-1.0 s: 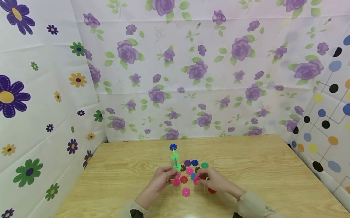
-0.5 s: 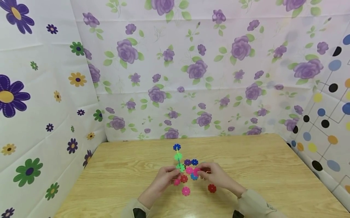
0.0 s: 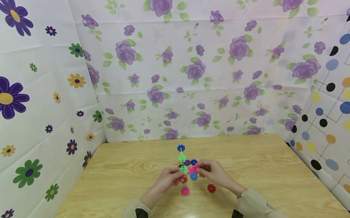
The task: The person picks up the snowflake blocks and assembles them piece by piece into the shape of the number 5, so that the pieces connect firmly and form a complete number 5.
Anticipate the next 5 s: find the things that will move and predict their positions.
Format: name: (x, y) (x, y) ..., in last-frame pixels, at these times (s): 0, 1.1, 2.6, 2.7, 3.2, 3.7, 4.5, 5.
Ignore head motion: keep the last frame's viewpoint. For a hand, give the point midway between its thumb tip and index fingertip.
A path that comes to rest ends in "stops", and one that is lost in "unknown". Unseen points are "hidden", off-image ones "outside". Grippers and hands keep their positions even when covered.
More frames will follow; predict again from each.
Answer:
blue, yellow and green snowflake block chain: (182, 159) (183, 160) (182, 164) (182, 165) (183, 164) (180, 163) stops
pink snowflake block: (195, 169) (193, 170) (192, 174) (192, 174) (192, 176) (186, 175) hidden hidden
left hand: (183, 171) (186, 173) (188, 177) (189, 176) (190, 174) (186, 173) stops
right hand: (192, 168) (191, 170) (190, 174) (190, 174) (189, 175) (190, 174) (201, 179) (207, 187)

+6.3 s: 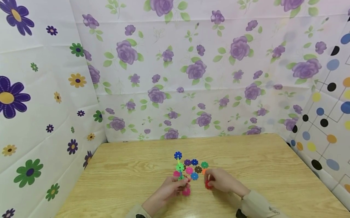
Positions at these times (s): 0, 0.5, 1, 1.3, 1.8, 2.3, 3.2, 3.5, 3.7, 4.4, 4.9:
red snowflake block: (209, 185) (205, 174) (201, 174) (201, 177) (199, 178) (196, 173) (196, 173) (196, 173) (195, 173) (191, 172) (190, 172)
right hand: (204, 180) (201, 170) (197, 170) (195, 172) (193, 173) (194, 169) stops

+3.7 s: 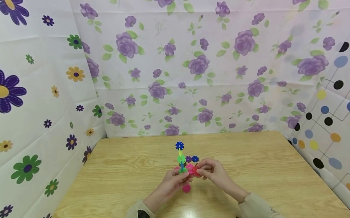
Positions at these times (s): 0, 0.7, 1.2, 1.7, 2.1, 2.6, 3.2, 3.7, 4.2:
blue, yellow and green snowflake block chain: (182, 159) (179, 159) (177, 160) (170, 158) (169, 159) (168, 159) (172, 161) stops
pink snowflake block: (190, 172) (187, 173) (184, 173) (178, 170) (176, 170) (176, 171) (179, 173) stops
red snowflake block: (196, 171) (193, 170) (191, 171) (184, 169) (182, 169) (182, 170) (185, 173) stops
pink snowflake block: (186, 188) (186, 188) (186, 188) (186, 188) (186, 188) (186, 188) (186, 188) (188, 188) (193, 178)
left hand: (188, 170) (191, 169) (188, 169) (181, 167) (179, 167) (179, 168) (182, 171) stops
right hand: (194, 167) (193, 167) (192, 167) (192, 172) (191, 181) (188, 185) (182, 187) (181, 185) (189, 177)

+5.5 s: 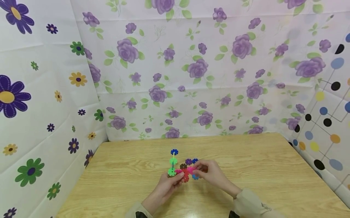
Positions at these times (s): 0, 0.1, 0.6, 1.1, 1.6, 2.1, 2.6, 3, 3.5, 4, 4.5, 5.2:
blue, yellow and green snowflake block chain: (173, 162) (173, 161) (175, 161) (175, 161) (176, 162) (173, 160) (173, 161) (173, 161) (171, 162) (168, 161) (167, 161) (166, 162)
pink snowflake block: (179, 171) (179, 171) (181, 171) (180, 172) (181, 174) (180, 173) (180, 173) (179, 173) (178, 173) (175, 173) stops
pink snowflake block: (191, 170) (192, 170) (193, 171) (192, 174) (192, 177) (191, 172) (191, 171) (191, 173) (190, 172) (186, 173) stops
right hand: (190, 169) (190, 169) (191, 169) (191, 173) (193, 176) (191, 172) (191, 170) (191, 172) (189, 170) (194, 169) (200, 165) (204, 170)

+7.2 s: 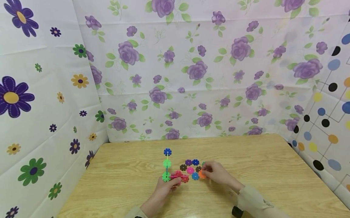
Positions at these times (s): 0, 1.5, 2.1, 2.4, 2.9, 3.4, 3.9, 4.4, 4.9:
blue, yellow and green snowflake block chain: (167, 164) (169, 165) (171, 162) (171, 161) (172, 160) (178, 156) (181, 151) (182, 152) (184, 153)
pink snowflake block: (173, 176) (175, 177) (175, 176) (176, 175) (175, 174) (176, 171) (177, 164) stops
red snowflake block: (178, 174) (180, 176) (181, 175) (182, 175) (181, 175) (181, 173) (182, 167) stops
orange snowflake block: (202, 174) (194, 176) (194, 177) (194, 177) (192, 180) (192, 180) (191, 176) (190, 178) (188, 179)
left hand: (179, 174) (181, 175) (182, 173) (183, 173) (181, 175) (181, 173) (191, 175) stops
right hand: (199, 171) (191, 172) (193, 173) (193, 173) (190, 177) (191, 177) (190, 173) stops

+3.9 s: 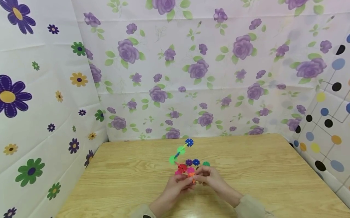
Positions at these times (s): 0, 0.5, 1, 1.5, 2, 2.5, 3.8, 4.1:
pink snowflake block: (177, 164) (178, 165) (178, 165) (176, 162) (171, 160) (173, 160) (177, 161) (176, 161)
red snowflake block: (182, 168) (182, 168) (182, 168) (179, 166) (173, 164) (175, 165) (178, 166) (178, 166)
pink snowflake block: (186, 173) (185, 174) (185, 174) (181, 173) (176, 171) (176, 171) (180, 172) (180, 172)
orange snowflake block: (191, 177) (190, 179) (189, 179) (184, 179) (178, 177) (178, 177) (182, 179) (182, 178)
left hand: (191, 176) (189, 177) (189, 178) (183, 178) (177, 176) (178, 177) (182, 178) (182, 178)

